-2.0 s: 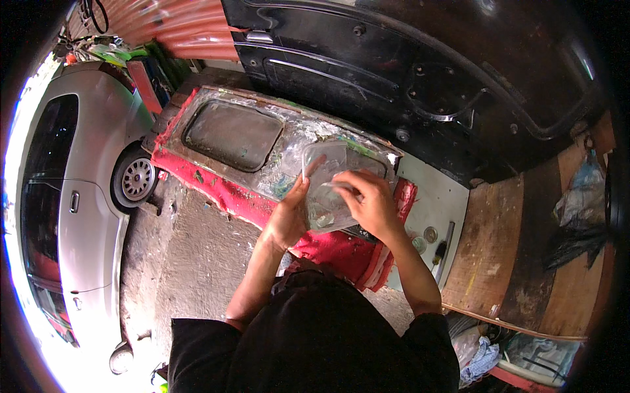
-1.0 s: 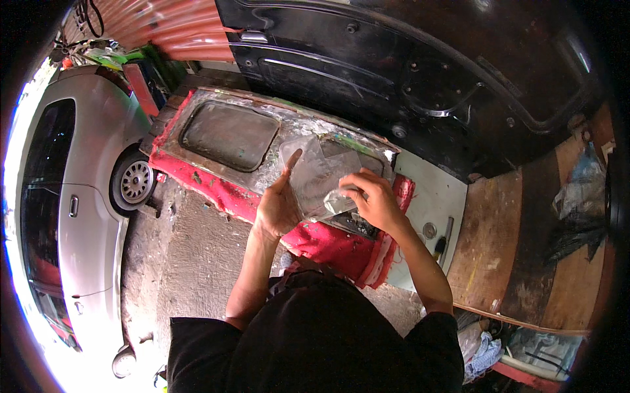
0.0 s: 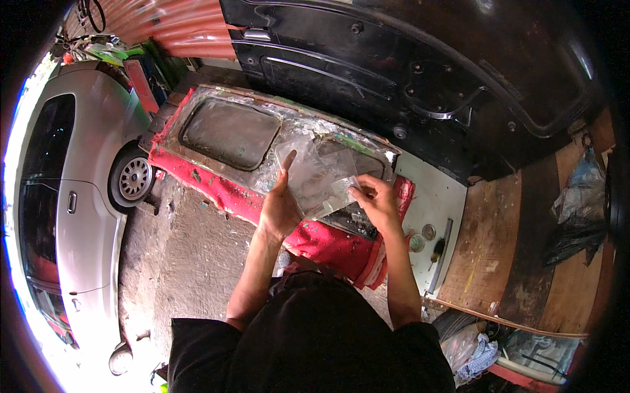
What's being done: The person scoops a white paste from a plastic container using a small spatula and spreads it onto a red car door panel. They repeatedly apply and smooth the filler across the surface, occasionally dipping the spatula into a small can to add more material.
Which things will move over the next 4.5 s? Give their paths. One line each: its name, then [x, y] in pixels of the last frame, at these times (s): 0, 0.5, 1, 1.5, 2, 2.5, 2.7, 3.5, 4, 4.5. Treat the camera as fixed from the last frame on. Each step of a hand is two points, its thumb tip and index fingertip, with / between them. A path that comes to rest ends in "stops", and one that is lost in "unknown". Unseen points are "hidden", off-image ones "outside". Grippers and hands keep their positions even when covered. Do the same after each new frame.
clear plastic mixing tray: [315, 179] [316, 177] [307, 176] [315, 178] [303, 173] [311, 176] [312, 175] [315, 174] [323, 176] [308, 173]
small flat filler spatula: [345, 191] [334, 196] [326, 199] [330, 191] [343, 195] [356, 182] [351, 185] [324, 200] [328, 194] [345, 204]
left hand: [283, 169]/[297, 152] [287, 169]/[297, 154] [287, 175]/[280, 158] [288, 178]/[289, 159] [266, 171]/[275, 153] [274, 171]/[287, 150] [274, 170]/[289, 151] [286, 166]/[294, 150] [284, 170]/[296, 155] [269, 172]/[282, 156]
right hand: [349, 190]/[351, 184] [331, 199]/[334, 193] [330, 198]/[331, 195] [341, 194]/[340, 189] [355, 200]/[356, 194] [360, 182]/[361, 180] [357, 185]/[357, 182] [330, 200]/[330, 200] [343, 201]/[340, 194] [358, 213]/[355, 206]

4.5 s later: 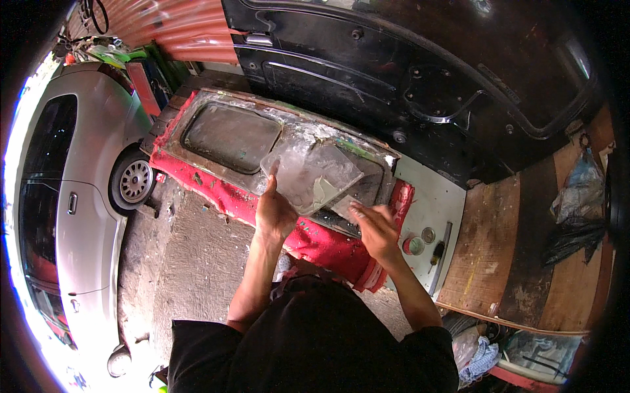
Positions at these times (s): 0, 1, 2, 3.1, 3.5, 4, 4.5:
clear plastic mixing tray: [310, 176] [316, 177] [307, 176] [293, 171] [301, 172] [303, 175] [307, 178]
small flat filler spatula: [345, 206] [367, 177] [347, 184] [347, 198] [372, 174] [349, 186] [343, 192]
left hand: [272, 175]/[284, 159] [273, 172]/[290, 155] [264, 171]/[279, 154] [248, 174]/[257, 154] [254, 170]/[268, 151] [262, 169]/[277, 149] [265, 171]/[280, 153]
right hand: [358, 215]/[356, 208] [373, 190]/[371, 177] [362, 194]/[355, 181] [357, 200]/[356, 201] [378, 177]/[377, 174] [357, 191]/[356, 187] [351, 196]/[351, 192]

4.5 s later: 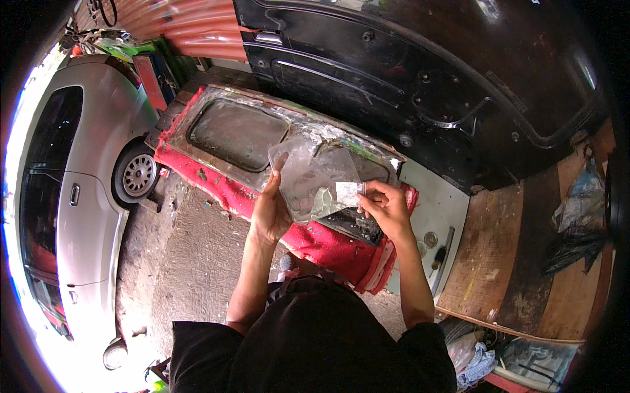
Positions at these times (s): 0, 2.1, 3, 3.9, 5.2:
clear plastic mixing tray: [314, 179] [299, 178] [273, 179] [273, 157] [264, 151]
small flat filler spatula: [349, 194] [326, 188] [330, 167] [329, 138] [321, 145]
left hand: [272, 170]/[287, 153] [279, 184]/[275, 164] [249, 176]/[252, 164] [256, 156]/[258, 152] [248, 152]/[250, 147]
right hand: [357, 198]/[357, 194] [332, 197]/[334, 195] [336, 176]/[335, 175] [330, 144]/[332, 138] [320, 152]/[320, 146]

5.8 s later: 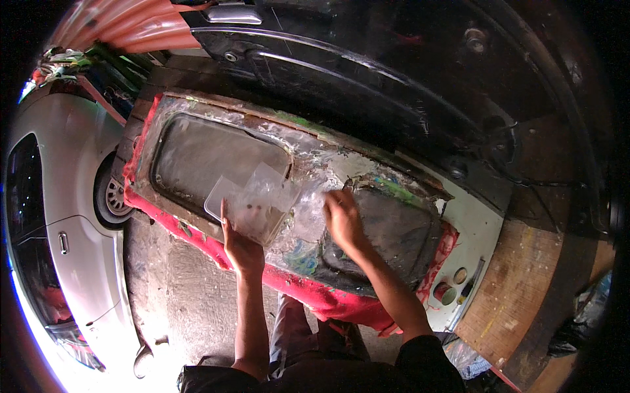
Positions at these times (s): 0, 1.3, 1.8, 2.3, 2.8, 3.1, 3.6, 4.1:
clear plastic mixing tray: [250, 207] [249, 209] [238, 204] [235, 218] [252, 263] [278, 274] [286, 273] [285, 267]
small flat filler spatula: [325, 194] [360, 172] [333, 180] [319, 220] [341, 244] [343, 267] [341, 266] [318, 279]
left hand: [229, 221]/[225, 200] [222, 221]/[226, 200] [210, 216]/[214, 194] [197, 235]/[204, 205] [202, 288]/[211, 227] [221, 288]/[235, 227] [221, 276]/[243, 220] [237, 267]/[257, 216]
right hand: [330, 203]/[327, 193] [359, 179]/[359, 169] [328, 193]/[326, 184] [323, 222]/[325, 217] [352, 249]/[354, 242] [357, 270]/[359, 261] [358, 271]/[360, 262] [329, 286]/[332, 276]

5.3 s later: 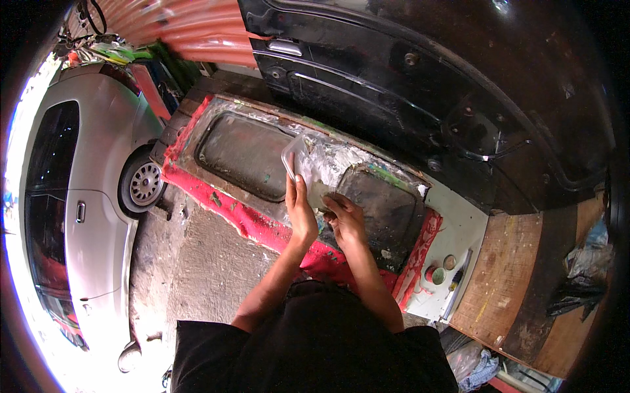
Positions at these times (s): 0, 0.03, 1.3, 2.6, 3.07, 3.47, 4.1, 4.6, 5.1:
clear plastic mixing tray: [308, 172] [309, 172] [299, 188] [292, 189] [286, 190] stops
small flat filler spatula: [319, 196] [319, 196] [378, 181] [356, 172] [334, 182] [364, 165] [353, 170] [334, 181] [344, 168]
left hand: [298, 177]/[290, 157] [300, 178]/[292, 157] [285, 193]/[280, 178] [277, 195]/[273, 183] [272, 198]/[268, 184] [272, 196]/[269, 183] [267, 199]/[263, 186] stops
right hand: [325, 200]/[325, 195] [325, 199]/[325, 193] [384, 185]/[384, 183] [356, 180]/[357, 174] [336, 190]/[334, 186] [367, 169]/[367, 162] [353, 176]/[352, 168] [340, 189]/[336, 182] [344, 178]/[344, 169]

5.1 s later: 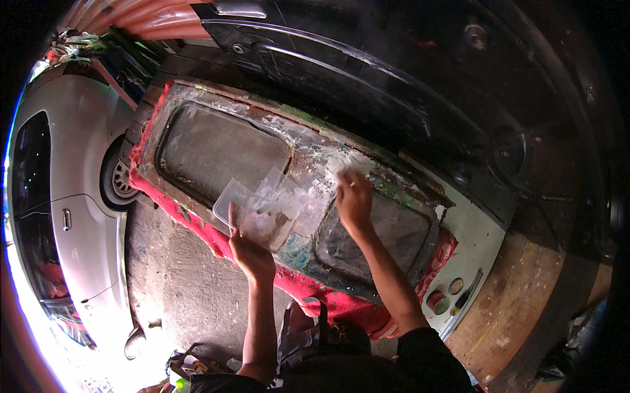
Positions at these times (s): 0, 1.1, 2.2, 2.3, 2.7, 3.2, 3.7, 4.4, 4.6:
clear plastic mixing tray: [256, 212] [249, 211] [238, 240] [233, 243] [239, 251] [245, 255] [260, 242] [262, 223] [269, 215]
small flat filler spatula: [340, 174] [315, 219] [304, 252] [297, 255] [289, 256] [278, 268] [281, 254] [373, 208] [369, 192]
left hand: [234, 231]/[232, 207] [228, 230]/[226, 205] [190, 250]/[218, 197] [186, 253]/[216, 199] [190, 257]/[218, 203] [202, 257]/[226, 202] [239, 246]/[249, 201] [242, 231]/[247, 200] [247, 224]/[253, 195]
right hand: [340, 187]/[340, 176] [324, 224]/[318, 217] [311, 257]/[318, 247] [305, 261]/[313, 249] [297, 268]/[305, 259] [275, 273]/[282, 263] [282, 256]/[287, 244] [377, 216]/[379, 209] [374, 197]/[374, 194]

